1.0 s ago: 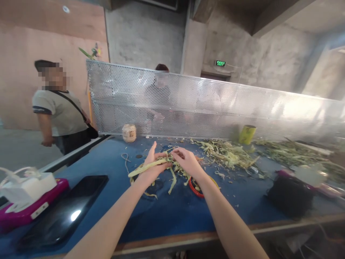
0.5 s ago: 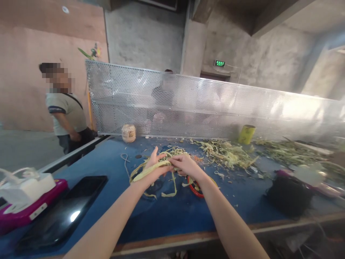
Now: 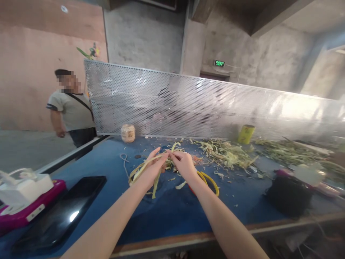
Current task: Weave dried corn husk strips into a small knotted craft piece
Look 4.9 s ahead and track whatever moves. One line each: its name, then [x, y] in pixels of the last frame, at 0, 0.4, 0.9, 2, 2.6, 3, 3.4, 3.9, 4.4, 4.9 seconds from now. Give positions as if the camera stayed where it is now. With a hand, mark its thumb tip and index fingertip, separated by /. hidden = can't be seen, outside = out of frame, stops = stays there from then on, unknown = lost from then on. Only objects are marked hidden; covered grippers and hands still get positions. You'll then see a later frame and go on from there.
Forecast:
left hand: [168, 155]/[162, 147] [165, 155]/[160, 146] [167, 155]/[163, 143] [167, 155]/[164, 140] [164, 153]/[161, 138] [162, 149]/[161, 139] [171, 158]/[160, 143] [174, 163]/[166, 146] [167, 154]/[165, 146] [168, 154]/[165, 145]
right hand: [169, 153]/[167, 160] [167, 155]/[162, 155] [176, 147]/[171, 146] [175, 157]/[169, 146] [168, 160]/[167, 160] [171, 154]/[171, 158] [172, 156]/[168, 152] [170, 156]/[170, 154] [171, 154]/[170, 154] [170, 154]/[172, 157]

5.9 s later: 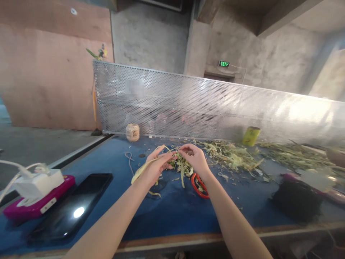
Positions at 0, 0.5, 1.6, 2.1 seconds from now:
woven corn husk strips: [176, 152] [174, 155] [176, 154] [171, 158]
left hand: [173, 155]/[164, 144] [172, 155]/[165, 144] [174, 157]/[163, 145] [178, 161]/[163, 143]
right hand: [181, 151]/[181, 151] [175, 158]/[177, 159] [179, 152]/[177, 155] [173, 160]/[171, 156]

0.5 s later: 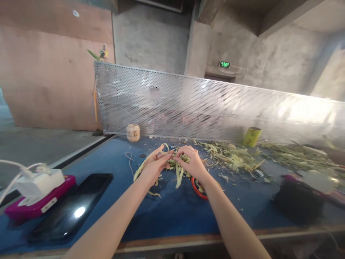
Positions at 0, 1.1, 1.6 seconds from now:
left hand: [171, 155]/[165, 144] [174, 158]/[163, 145] [178, 161]/[163, 143]
right hand: [175, 158]/[176, 159] [179, 152]/[177, 155] [173, 160]/[171, 157]

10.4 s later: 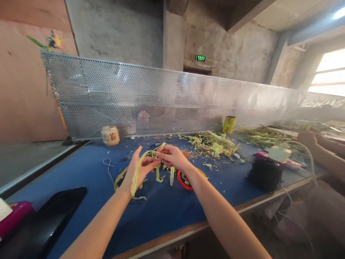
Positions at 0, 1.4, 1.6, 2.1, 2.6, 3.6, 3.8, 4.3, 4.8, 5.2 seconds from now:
woven corn husk strips: [157, 155] [155, 153] [155, 154] [154, 152] [157, 154] [148, 157] [149, 158] [152, 154] stops
left hand: [161, 161]/[142, 145] [158, 157]/[146, 143] [158, 157]/[147, 143] [154, 154]/[149, 146] [158, 158]/[149, 146] [146, 155]/[140, 151] [147, 156]/[142, 153] [149, 155]/[140, 148] [153, 158]/[141, 146] [152, 157]/[142, 146]
right hand: [157, 154]/[158, 154] [157, 151]/[151, 151] [158, 150]/[151, 151] [160, 147]/[152, 152] [158, 148]/[151, 153] [154, 165]/[149, 159] [153, 167]/[146, 166] [155, 152]/[156, 156] [155, 152]/[157, 158] [156, 151]/[160, 160]

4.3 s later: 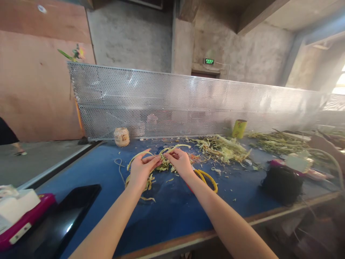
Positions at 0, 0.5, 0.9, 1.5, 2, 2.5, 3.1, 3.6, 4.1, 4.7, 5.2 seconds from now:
woven corn husk strips: [162, 156] [163, 157] [164, 157] [162, 160] [162, 163] [164, 163] [166, 160] [163, 160] [164, 161] stops
left hand: [159, 157]/[151, 149] [163, 160]/[152, 148] [162, 159]/[152, 148] [162, 161]/[149, 145] [166, 165]/[154, 146] [165, 164]/[156, 151] [167, 163]/[159, 150] [165, 161]/[158, 150] [167, 165]/[161, 154] [171, 168]/[170, 160] [170, 166]/[169, 161]
right hand: [165, 154]/[166, 158] [164, 154]/[166, 160] [165, 153]/[170, 163] [166, 164]/[164, 169] [163, 165]/[168, 171] [167, 163]/[171, 170] [164, 158]/[168, 172] [163, 158]/[170, 164] [165, 160]/[161, 157] [164, 162]/[164, 152] [165, 158]/[165, 153]

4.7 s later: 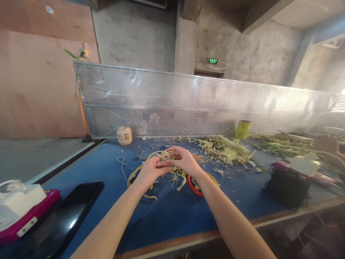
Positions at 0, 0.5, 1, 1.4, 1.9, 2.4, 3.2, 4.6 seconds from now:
left hand: [173, 167]/[172, 160] [173, 165]/[172, 160] [173, 166]/[171, 161] [173, 165]/[172, 160] [173, 166]/[171, 159] [169, 163]/[167, 158] [167, 164]/[165, 157] [165, 161]/[162, 155]
right hand: [166, 161]/[166, 151] [168, 157]/[167, 152] [174, 152]/[175, 156] [172, 157]/[179, 158] [174, 159]/[179, 160] [167, 168]/[171, 160] [166, 170]/[167, 167] [165, 162]/[170, 164]

